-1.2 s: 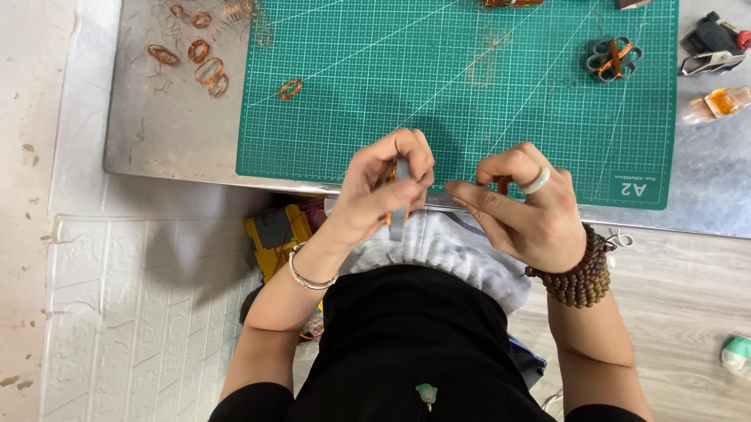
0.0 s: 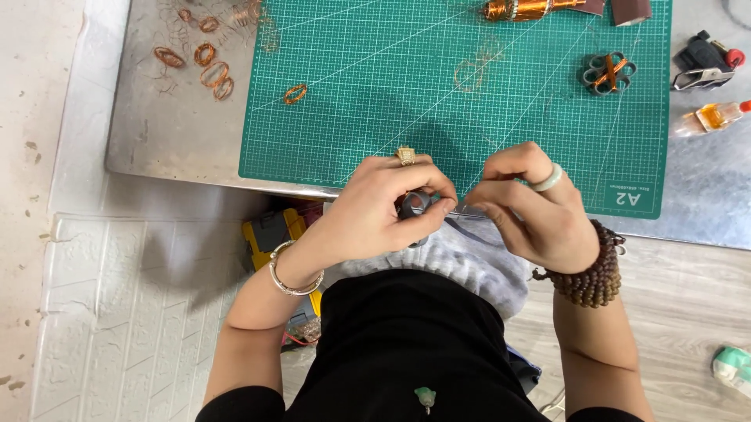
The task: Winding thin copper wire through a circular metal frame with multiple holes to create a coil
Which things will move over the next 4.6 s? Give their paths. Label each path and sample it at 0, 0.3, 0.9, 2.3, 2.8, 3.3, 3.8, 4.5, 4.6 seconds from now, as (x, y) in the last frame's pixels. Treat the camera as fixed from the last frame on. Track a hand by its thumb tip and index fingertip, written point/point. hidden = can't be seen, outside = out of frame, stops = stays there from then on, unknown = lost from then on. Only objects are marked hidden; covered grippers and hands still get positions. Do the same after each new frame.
gray multi-ring frame with copper winding: (412, 206) (410, 198) (413, 199) (390, 174) (422, 158) (428, 131) (443, 144) (435, 160) (439, 166)
thin copper wire strand: (460, 211) (459, 190) (450, 183) (422, 159) (439, 175) (440, 179) (442, 168) (462, 138) (475, 128)
left hand: (452, 203)/(451, 207) (452, 193)/(450, 196) (443, 187)/(441, 190) (420, 144)/(418, 148) (409, 98)/(414, 104) (418, 80)/(421, 61) (447, 151)/(454, 115) (423, 158)/(440, 122) (422, 166)/(437, 137)
right hand: (479, 200)/(472, 193) (479, 190)/(482, 177) (448, 184)/(452, 184) (426, 164)/(425, 162) (428, 159)/(430, 173) (443, 178)/(439, 187) (452, 171)/(445, 174) (468, 136)/(464, 138) (480, 124)/(472, 129)

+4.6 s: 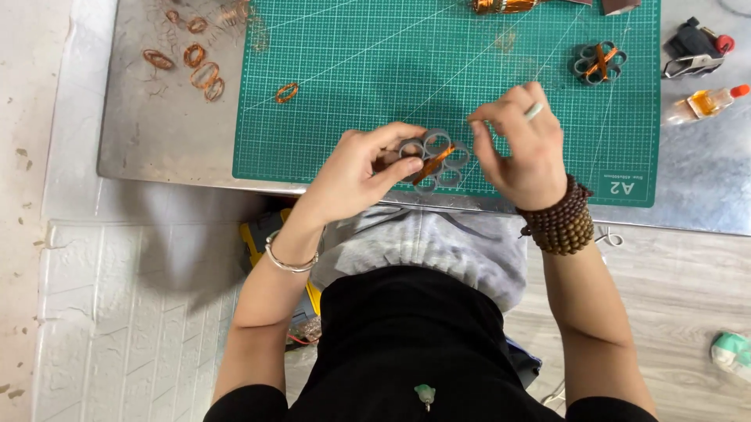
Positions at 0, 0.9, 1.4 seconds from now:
gray multi-ring frame with copper winding: (433, 159) (424, 107) (391, 201)
thin copper wire strand: (468, 121) (448, 137) (435, 172)
left hand: (417, 161)/(431, 130) (409, 116)/(413, 78) (386, 204)/(409, 182)
right hand: (473, 117)/(465, 121) (450, 143)/(471, 174) (440, 175)/(435, 182)

